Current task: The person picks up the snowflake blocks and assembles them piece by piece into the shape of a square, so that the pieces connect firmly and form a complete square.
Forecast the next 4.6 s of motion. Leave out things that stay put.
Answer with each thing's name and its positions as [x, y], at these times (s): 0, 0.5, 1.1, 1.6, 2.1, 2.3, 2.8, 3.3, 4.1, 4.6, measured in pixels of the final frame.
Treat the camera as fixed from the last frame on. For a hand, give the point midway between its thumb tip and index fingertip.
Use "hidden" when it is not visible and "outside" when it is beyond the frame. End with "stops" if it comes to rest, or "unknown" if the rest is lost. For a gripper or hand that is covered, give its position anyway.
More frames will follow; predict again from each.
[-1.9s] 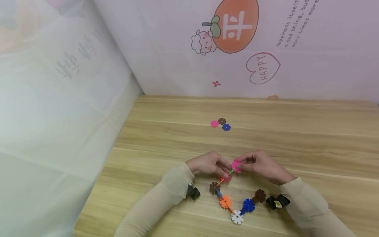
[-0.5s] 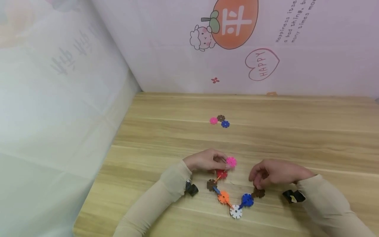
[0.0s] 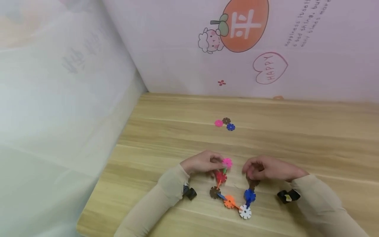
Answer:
multicolored snowflake block assembly: [234, 188] [227, 181] [228, 180] [228, 180] [228, 180] [228, 179] [227, 180] [228, 181] [232, 183] [233, 184]
blue snowflake block: [231, 127] [231, 127] [231, 127] [230, 127] [234, 130] [234, 141] [231, 156] [226, 160] [227, 162] [229, 164]
left hand: [230, 167] [217, 162] [219, 159] [219, 160] [220, 160] [220, 161] [220, 161] [221, 161] [225, 164] [225, 166]
right hand: [250, 175] [237, 162] [240, 149] [235, 124] [235, 129] [237, 141] [236, 157] [231, 163] [231, 166] [233, 167]

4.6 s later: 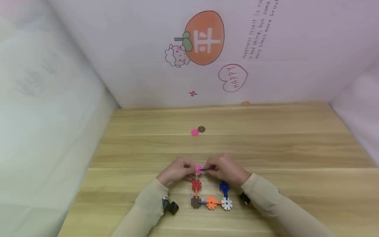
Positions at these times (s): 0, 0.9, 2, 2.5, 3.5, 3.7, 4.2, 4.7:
brown snowflake block: [201, 129] [201, 129] [201, 130] [207, 133] [217, 160] [212, 165] [210, 167] [209, 169]
right hand: [209, 172] [218, 152] [205, 130] [209, 134] [220, 158] [216, 162] [214, 167] [212, 168]

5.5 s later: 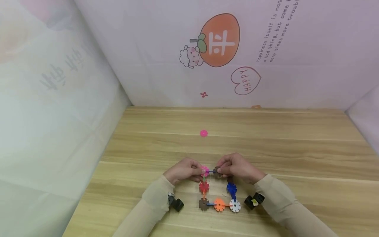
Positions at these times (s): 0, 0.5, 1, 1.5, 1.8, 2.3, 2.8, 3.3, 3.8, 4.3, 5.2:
pink snowflake block: [204, 133] [204, 133] [204, 133] [202, 132] [207, 135] [228, 150] [228, 161] [227, 168] [225, 169] stops
right hand: [221, 170] [224, 147] [217, 133] [207, 132] [210, 135] [230, 152] [232, 165] [230, 171] [228, 172] stops

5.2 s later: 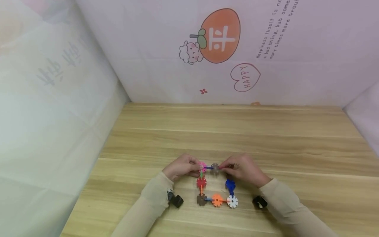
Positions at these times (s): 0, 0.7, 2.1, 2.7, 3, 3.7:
right hand: [225, 169] [233, 165] [237, 166] [235, 167] stops

